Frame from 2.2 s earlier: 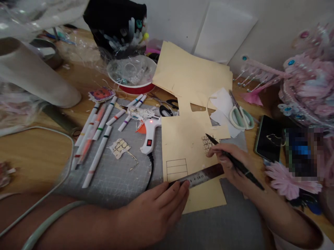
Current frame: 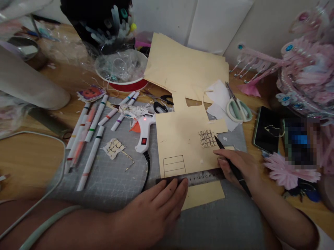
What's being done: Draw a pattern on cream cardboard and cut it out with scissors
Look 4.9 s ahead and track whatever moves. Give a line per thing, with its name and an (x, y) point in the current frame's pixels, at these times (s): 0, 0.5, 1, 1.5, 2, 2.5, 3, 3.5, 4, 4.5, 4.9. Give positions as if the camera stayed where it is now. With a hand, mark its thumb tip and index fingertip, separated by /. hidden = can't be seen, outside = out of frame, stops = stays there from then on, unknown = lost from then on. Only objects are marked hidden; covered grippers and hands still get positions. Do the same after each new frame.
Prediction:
black marker pen: (233, 167) (234, 167) (234, 168) (235, 169) (235, 167) (241, 170) (197, 174) (197, 175) (205, 172) (215, 166) (231, 163)
right hand: (218, 160)/(210, 154) (218, 160)/(210, 155) (220, 158)/(211, 154) (222, 159)/(212, 155) (221, 158)/(211, 153) (223, 159)/(213, 156) (184, 176)/(186, 176) (183, 176)/(185, 177) (190, 170)/(195, 174) (202, 160)/(207, 170) (215, 153)/(216, 163)

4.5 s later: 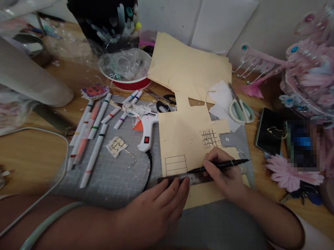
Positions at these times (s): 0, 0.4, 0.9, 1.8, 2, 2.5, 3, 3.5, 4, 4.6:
black marker pen: (218, 166) (234, 163) (227, 125) (232, 139) (237, 144) (261, 164) (262, 165) (223, 178) (213, 179) (215, 178)
steel ruler: (200, 178) (202, 176) (216, 191) (217, 189) (217, 188) (220, 197) stops
notched cream cardboard sheet with drawings: (192, 154) (192, 154) (192, 154) (192, 154) (192, 154) (196, 156) (217, 163) (222, 165) (219, 160) (219, 160)
small black pen cap: hidden hidden (216, 134) (220, 132) (226, 131) (245, 148) (245, 147) (203, 167) (197, 167) hidden
left hand: (180, 215)/(188, 194) (181, 216)/(189, 193) (179, 237)/(191, 217) (182, 210)/(195, 195) (181, 197)/(192, 181) (173, 178)/(177, 152) (185, 181)/(193, 157) (188, 177)/(196, 155) (185, 175)/(195, 160) (179, 171)/(201, 167)
right hand: (205, 160)/(209, 170) (218, 153)/(219, 163) (224, 119)/(214, 122) (220, 136)/(219, 130) (228, 137)/(225, 133) (247, 156)/(246, 150) (248, 155)/(244, 153) (208, 171)/(208, 163) (200, 171)/(203, 167) (200, 169)/(203, 169)

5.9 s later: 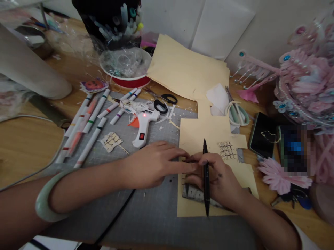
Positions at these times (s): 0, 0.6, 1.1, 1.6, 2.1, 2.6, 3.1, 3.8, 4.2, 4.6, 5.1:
black marker pen: (206, 178) (204, 212) (200, 212) (201, 212) (206, 213) (228, 199) (222, 172) (228, 174) (222, 141) (188, 134) (184, 135)
right hand: (191, 175)/(196, 165) (190, 192)/(188, 198) (189, 184)/(186, 186) (191, 185)/(190, 193) (193, 184)/(193, 193) (203, 172)/(203, 175) (199, 162)/(203, 168) (201, 165)/(207, 170) (204, 142)/(207, 144) (180, 139)/(181, 143) (177, 145)/(179, 148)

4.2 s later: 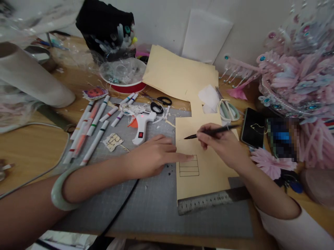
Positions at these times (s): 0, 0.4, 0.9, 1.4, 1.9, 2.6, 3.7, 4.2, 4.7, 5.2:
black marker pen: (211, 132) (182, 129) (179, 131) (178, 131) (180, 131) (234, 130) (213, 165) stops
left hand: (163, 158)/(190, 157) (163, 156)/(190, 157) (163, 158)/(189, 158) (163, 158)/(190, 158) (163, 157)/(190, 158) (182, 158)/(188, 156) (182, 156)/(186, 154) (185, 159)/(188, 156) (187, 160)/(193, 155) (187, 161)/(193, 158)
right hand: (196, 134)/(199, 137) (174, 134)/(176, 138) (172, 140)/(175, 143) (172, 140)/(175, 144) (174, 138)/(177, 142) (225, 128)/(222, 135) (199, 163)/(192, 159) (198, 163)/(191, 159) (198, 163)/(191, 159) (201, 163)/(193, 158)

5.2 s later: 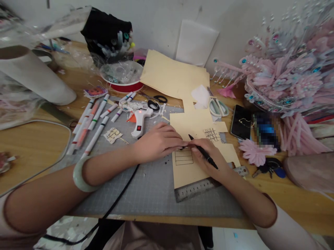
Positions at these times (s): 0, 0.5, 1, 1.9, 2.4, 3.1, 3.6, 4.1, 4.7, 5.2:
black marker pen: (204, 151) (226, 165) (199, 172) (199, 172) (206, 163) (208, 154) (210, 153) (184, 119) (172, 121) (172, 120)
right hand: (193, 150)/(186, 146) (205, 160)/(198, 157) (188, 164)/(183, 159) (189, 164)/(182, 158) (193, 159)/(187, 154) (195, 152)/(190, 150) (197, 152)/(192, 152) (176, 121)/(180, 127) (167, 131)/(176, 134) (167, 131)/(176, 134)

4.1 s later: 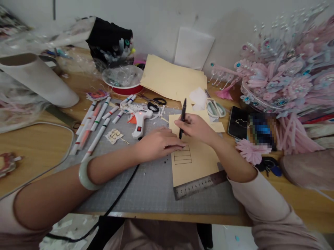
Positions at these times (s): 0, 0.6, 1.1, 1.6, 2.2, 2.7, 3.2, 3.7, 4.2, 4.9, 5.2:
black marker pen: (183, 119) (171, 121) (171, 121) (172, 121) (215, 137) (214, 137) (214, 138) (213, 140) (213, 154) (199, 168) (200, 169)
right hand: (175, 122)/(179, 127) (167, 132)/(175, 134) (167, 131)/(175, 134) (170, 130)/(176, 133) (211, 132)/(210, 138) (211, 132)/(211, 138) (210, 133)/(209, 139) (207, 137)/(206, 142) (199, 153)/(196, 153) (191, 160)/(185, 159) (189, 162)/(185, 160)

